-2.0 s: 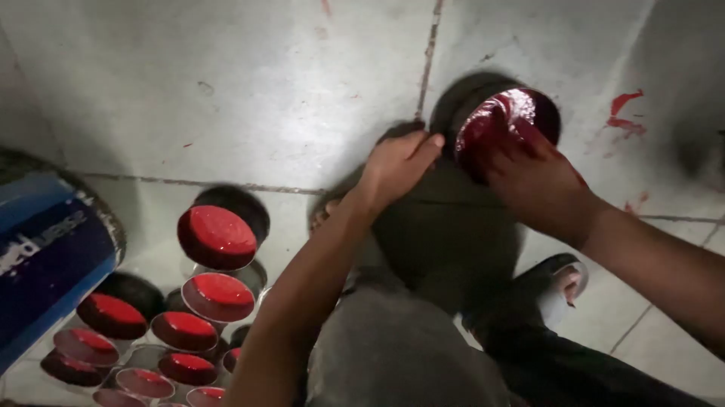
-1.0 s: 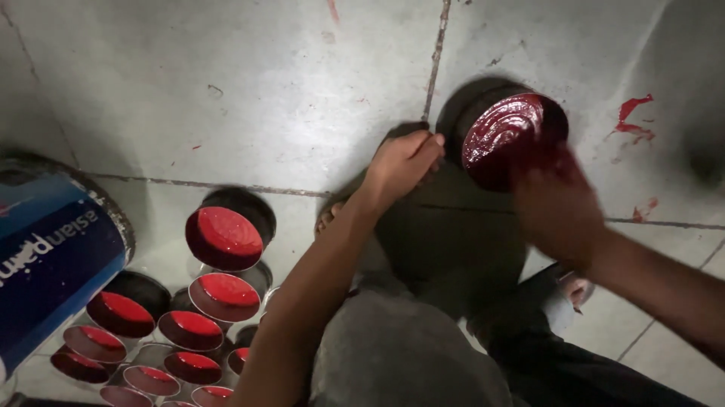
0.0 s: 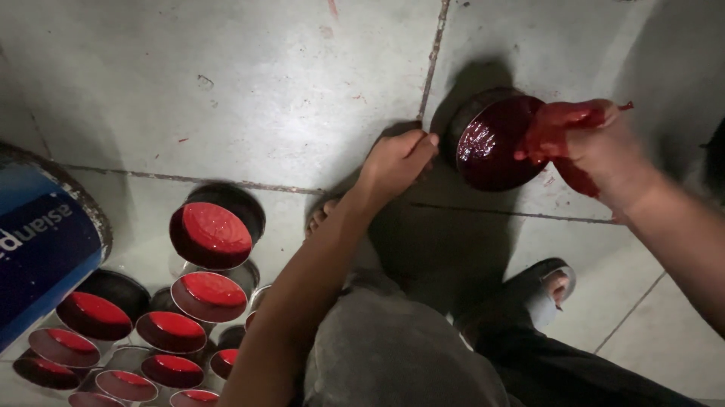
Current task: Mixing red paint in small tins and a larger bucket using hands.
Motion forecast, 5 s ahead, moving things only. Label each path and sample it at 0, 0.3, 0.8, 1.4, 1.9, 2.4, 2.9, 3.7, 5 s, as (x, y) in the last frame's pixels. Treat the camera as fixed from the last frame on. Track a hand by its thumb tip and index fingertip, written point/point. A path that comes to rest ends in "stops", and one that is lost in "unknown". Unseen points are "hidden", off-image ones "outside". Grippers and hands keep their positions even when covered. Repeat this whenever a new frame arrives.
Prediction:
right hand: (543, 142)/(536, 141) (534, 171)/(518, 142) (525, 167)/(515, 159) (541, 177)/(500, 148) (523, 182)/(519, 174) (530, 154)/(519, 147) (530, 159)/(512, 148) (535, 160)/(517, 148) (564, 132)/(559, 146)

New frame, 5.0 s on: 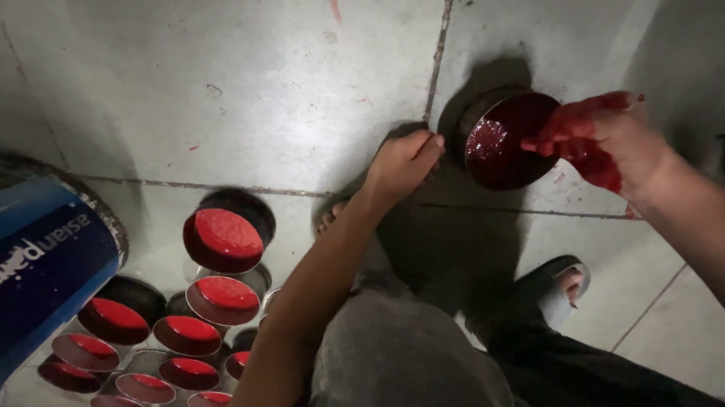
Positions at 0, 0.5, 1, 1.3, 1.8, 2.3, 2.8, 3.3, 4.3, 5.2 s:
right hand: (571, 125)/(566, 139) (545, 160)/(516, 141) (529, 165)/(521, 154) (532, 169)/(520, 154) (593, 198)/(531, 181) (531, 173)/(518, 164) (513, 189)/(496, 172) (520, 175)/(498, 162) (532, 161)/(518, 152) (571, 124)/(569, 140)

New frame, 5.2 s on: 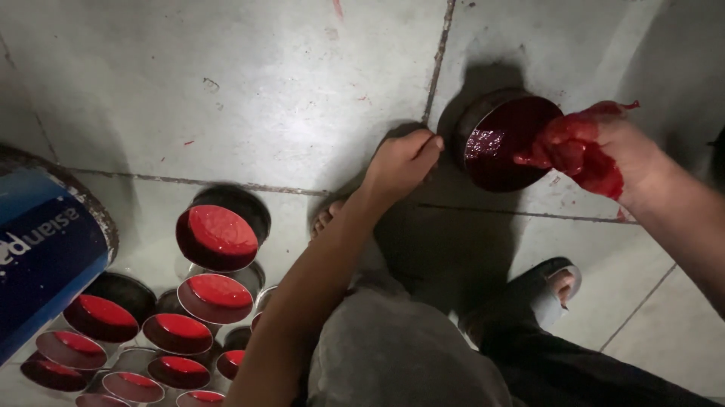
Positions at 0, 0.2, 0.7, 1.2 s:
right hand: (566, 131)/(564, 146) (563, 139)/(549, 136) (540, 178)/(509, 148) (529, 165)/(522, 157)

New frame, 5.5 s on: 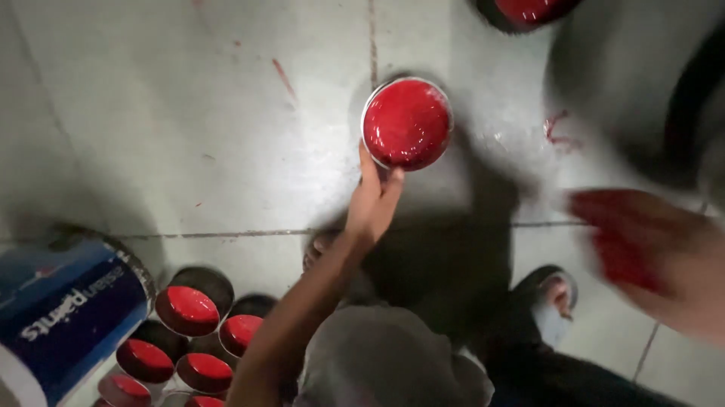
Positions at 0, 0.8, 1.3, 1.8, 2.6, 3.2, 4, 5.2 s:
small metal tin of red paint: (407, 123) (442, 161) (436, 159) (435, 165) (436, 169) (446, 174) stops
left hand: (395, 174)/(361, 138) (406, 185)/(401, 193) (407, 146)/(389, 152) (416, 204)/(407, 229) (416, 213)/(409, 231) (413, 203)/(411, 216) (417, 207)/(423, 223) (384, 174)/(393, 191)

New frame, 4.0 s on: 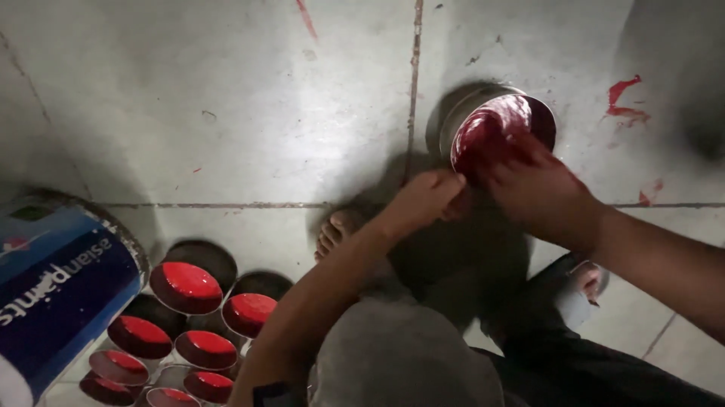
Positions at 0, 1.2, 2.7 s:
left hand: (461, 176)/(461, 194) (425, 137)/(430, 157) (434, 143)/(433, 156)
right hand: (514, 187)/(484, 156) (513, 170)/(481, 155) (496, 172)/(488, 156)

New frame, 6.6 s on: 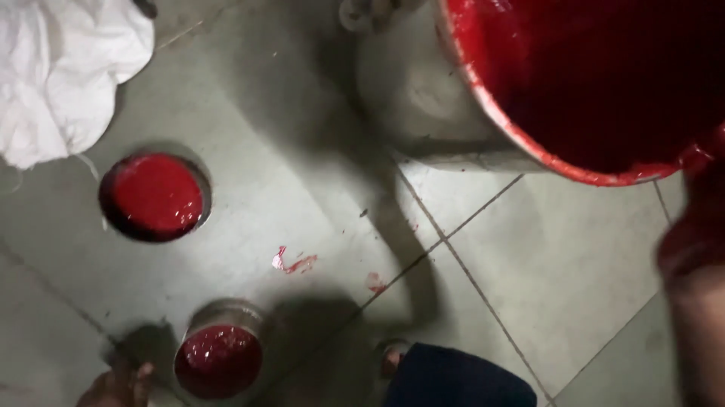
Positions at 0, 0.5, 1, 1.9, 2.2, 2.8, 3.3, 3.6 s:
small metal tin of red paint: (219, 356) (252, 319) (390, 274) (379, 276) (367, 314) (367, 314) (378, 279) (384, 266)
left hand: (132, 367)/(126, 357) (218, 326)/(221, 320) (377, 296)/(375, 293) (368, 287)/(367, 285) (338, 295)/(347, 300) (322, 290)/(327, 287) (356, 257)/(345, 265) (368, 265)/(358, 267)

